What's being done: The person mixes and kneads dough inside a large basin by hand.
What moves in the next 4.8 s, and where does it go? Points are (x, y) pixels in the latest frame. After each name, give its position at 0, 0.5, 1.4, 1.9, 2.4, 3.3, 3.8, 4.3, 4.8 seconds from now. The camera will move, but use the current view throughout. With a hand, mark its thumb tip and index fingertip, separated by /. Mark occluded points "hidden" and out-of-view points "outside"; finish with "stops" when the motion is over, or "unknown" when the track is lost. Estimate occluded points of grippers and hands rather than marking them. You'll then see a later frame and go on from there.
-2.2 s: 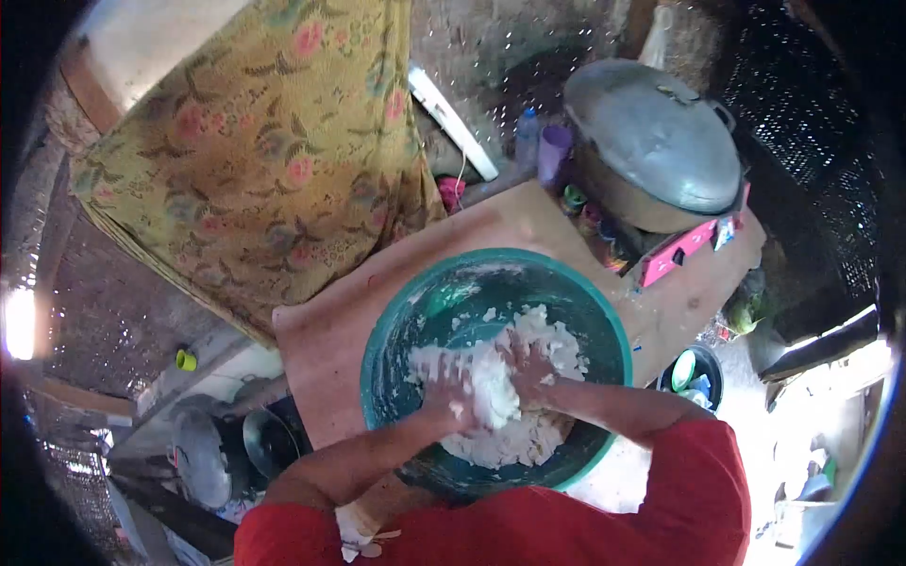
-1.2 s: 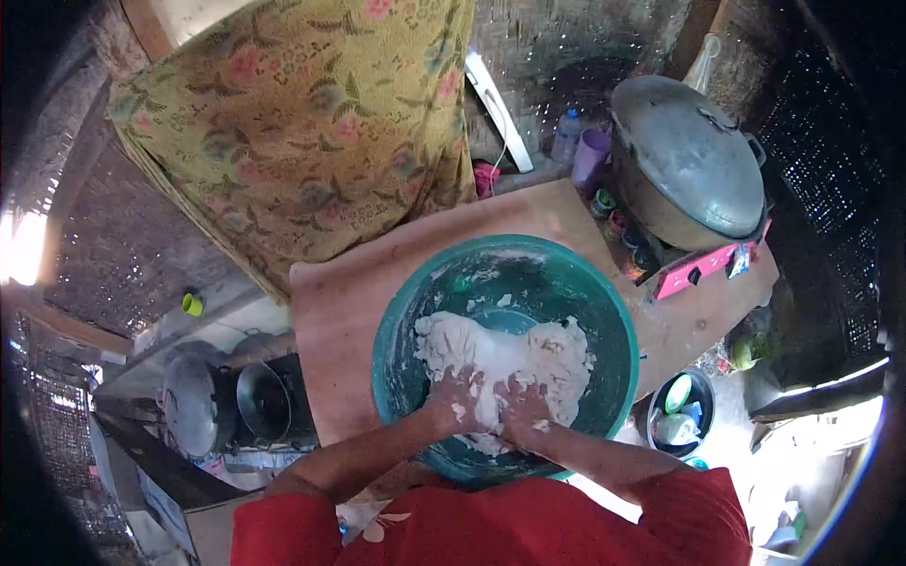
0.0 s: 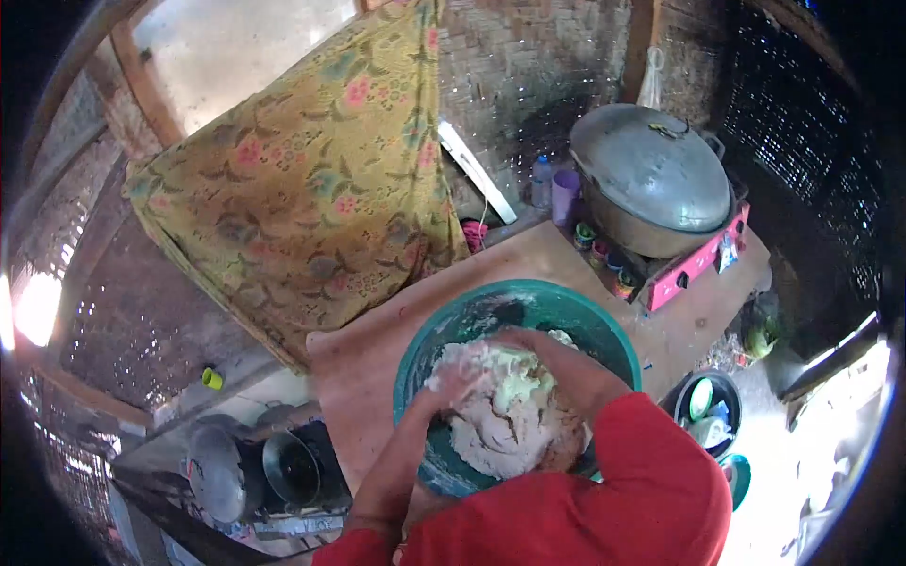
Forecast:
white dough: (507, 406) (543, 413) (562, 414) (554, 399) (522, 406) (525, 419) (525, 403) (521, 415) (520, 395)
left hand: (485, 378)/(482, 353) (506, 408)/(497, 387) (539, 439)/(544, 407) (546, 379)/(548, 354) (505, 359)/(503, 351) (521, 473)/(525, 436) (525, 372)/(529, 334) (502, 445)/(508, 403) (507, 378)/(507, 370)
right hand: (483, 345)/(487, 338) (525, 361)/(523, 362) (553, 431)/(553, 408) (552, 396)/(550, 363) (540, 366)/(531, 332) (554, 453)/(543, 409) (542, 371)/(545, 345) (540, 456)/(541, 402) (519, 402)/(523, 372)

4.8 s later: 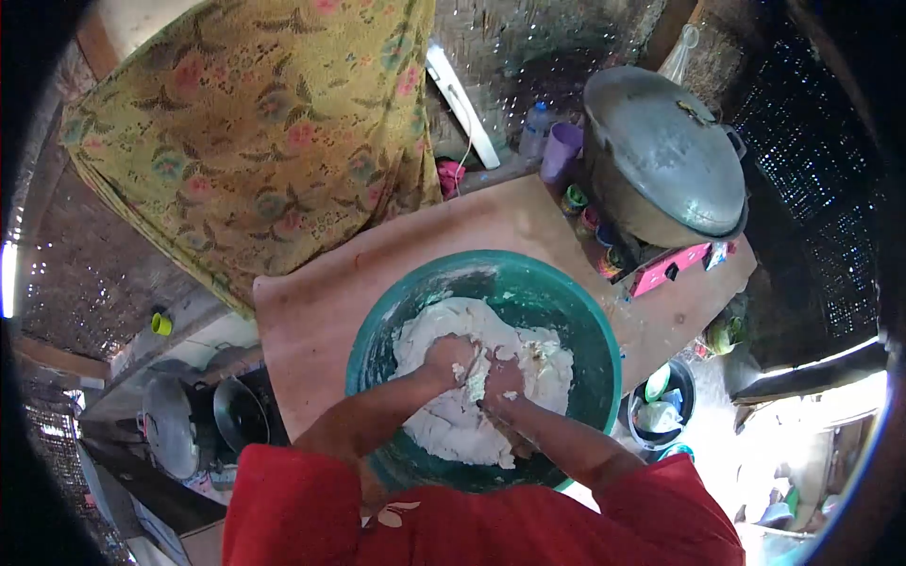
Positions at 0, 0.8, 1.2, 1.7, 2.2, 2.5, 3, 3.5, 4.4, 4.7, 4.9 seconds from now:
white dough: (481, 379) (477, 385) (477, 380) (494, 388) (482, 374) (483, 367) (480, 383) (480, 366) (485, 360) (470, 384) (479, 405)
left hand: (469, 361)/(469, 350) (462, 390)/(459, 382) (481, 398)/(477, 382) (517, 332)/(502, 314) (473, 388)/(490, 337) (490, 312)/(487, 293) (451, 427)/(464, 383) (463, 346)/(461, 344) (449, 337)/(440, 314) (427, 311)/(426, 283) (452, 327)/(448, 310)
right hand: (478, 384)/(486, 352) (517, 351)/(529, 334) (502, 337)/(523, 307) (500, 465)/(505, 433) (502, 350)/(502, 325) (524, 314)/(519, 291) (479, 434)/(476, 382) (473, 329)/(478, 327) (466, 281)/(468, 276) (445, 344)/(453, 325) (460, 462)/(462, 409)

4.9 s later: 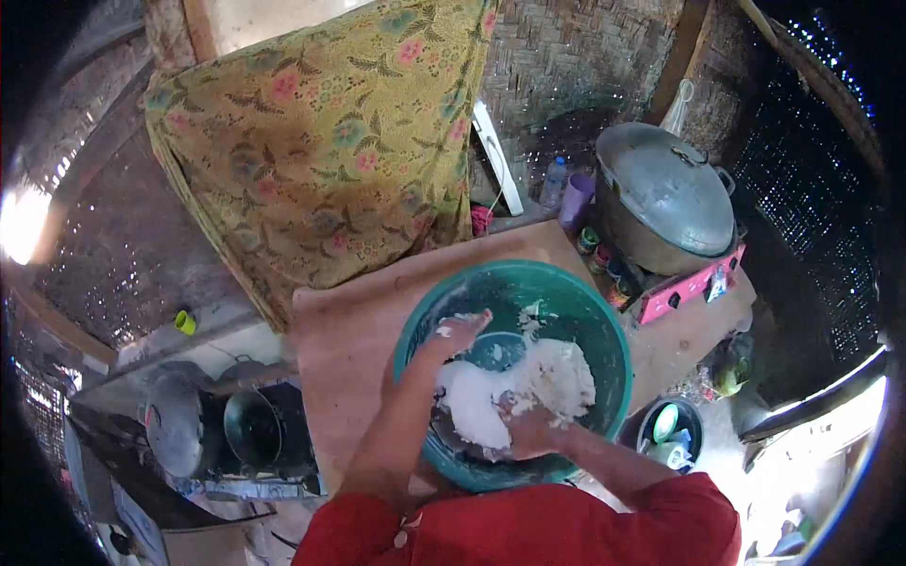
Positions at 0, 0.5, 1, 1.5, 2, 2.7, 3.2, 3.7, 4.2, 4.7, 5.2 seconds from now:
white dough: (512, 392) (525, 410) (511, 407) (494, 408) (501, 407) (508, 407) (512, 384) (516, 389) (512, 380) (509, 381) (516, 390)
left hand: (488, 328)/(483, 318) (524, 407)/(492, 400) (518, 400)/(493, 399) (514, 400)/(493, 402) (511, 395)/(496, 391) (509, 434)/(499, 385) (509, 360)/(505, 331) (511, 373)/(511, 350) (502, 416)/(505, 395) (498, 373)/(494, 362) (503, 384)/(499, 348)
right hand: (493, 447)/(497, 397) (532, 315)/(535, 313) (480, 350)/(481, 353) (449, 329)/(444, 333) (441, 321)/(438, 327) (531, 399)/(517, 369) (534, 361)/(512, 329) (536, 366)/(536, 331) (527, 423)/(516, 392) (510, 382)/(508, 365) (560, 334)/(561, 335)

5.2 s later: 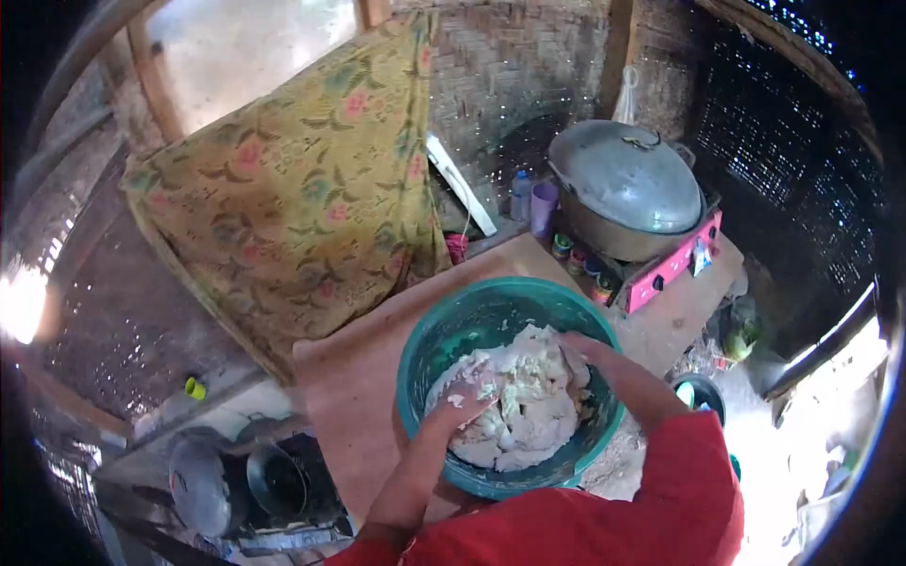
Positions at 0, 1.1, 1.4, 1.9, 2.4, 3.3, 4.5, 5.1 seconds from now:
left hand: (497, 397)/(487, 364) (513, 427)/(492, 397) (496, 425)/(489, 374) (484, 353)/(476, 346) (492, 459)/(490, 427) (484, 434)/(482, 415) (505, 412)/(501, 387) (484, 371)/(472, 341)
right hand: (544, 340)/(548, 341) (540, 429)/(539, 393) (508, 404)/(501, 369) (503, 351)/(505, 335) (515, 449)/(501, 414) (543, 396)/(543, 376) (544, 428)/(526, 396) (505, 359)/(493, 331)

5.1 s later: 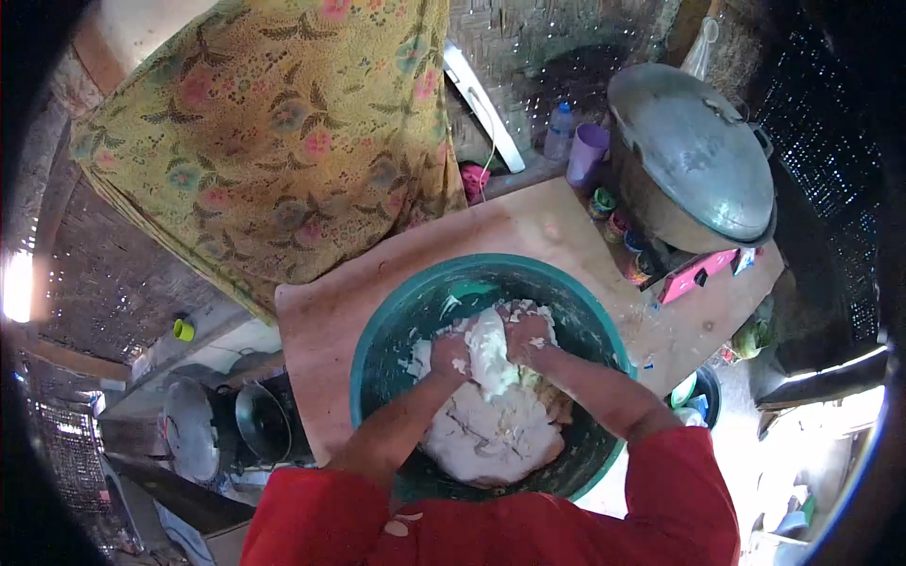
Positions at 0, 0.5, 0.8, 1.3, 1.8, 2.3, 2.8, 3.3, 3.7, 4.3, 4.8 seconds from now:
white dough: (491, 399) (483, 441) (482, 419) (488, 396) (479, 439) (493, 428) (491, 417) (489, 417) (483, 420) (484, 423) (482, 443)
left hand: (485, 356)/(476, 317) (459, 463)/(466, 422) (468, 481)/(468, 450) (469, 392)/(468, 389) (477, 492)/(480, 466) (466, 448)/(461, 420) (470, 439)/(463, 416) (467, 436)/(460, 409) (467, 433)/(462, 413) (493, 382)/(490, 343) (507, 439)/(488, 396)
right hand: (512, 345)/(503, 307) (512, 466)/(508, 417) (497, 480)/(487, 443) (483, 382)/(482, 355) (500, 447)/(509, 416) (559, 564)/(576, 540) outside outside (544, 357)/(542, 350) (493, 405)/(513, 365) (554, 429)/(561, 423)

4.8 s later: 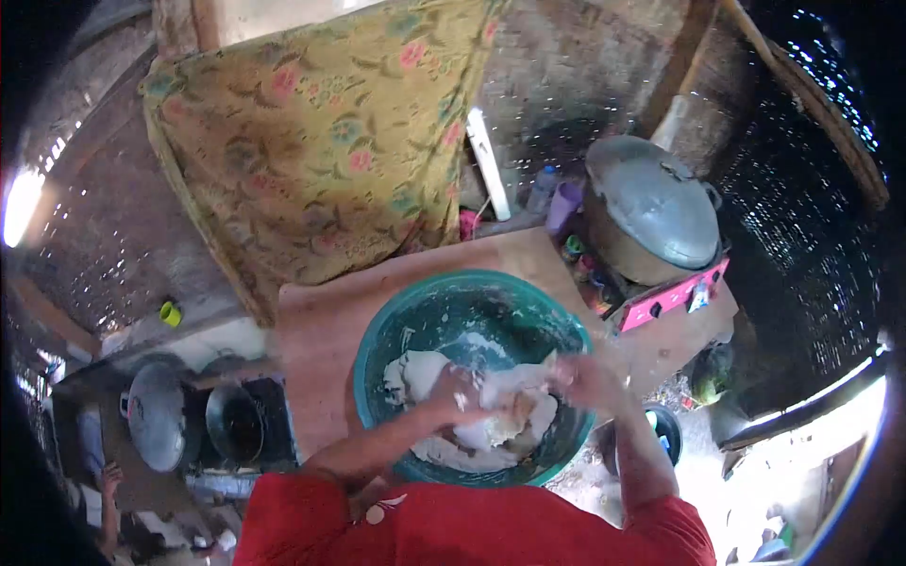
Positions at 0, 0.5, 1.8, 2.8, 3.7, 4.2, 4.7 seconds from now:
white dough: (478, 410) (466, 392) (479, 373) (465, 374) (464, 380) (465, 384) (470, 389)
left hand: (498, 411)/(480, 379) (495, 419)/(478, 375) (483, 361)/(472, 328) (459, 364)/(454, 362) (442, 387)/(436, 374) (449, 397)/(447, 384) (430, 337)/(424, 326)
right hand: (543, 384)/(546, 383) (473, 348)/(471, 333) (499, 343)/(500, 330) (468, 360)/(476, 328) (463, 300)/(469, 299) (431, 317)/(435, 314) (431, 347)/(437, 332)

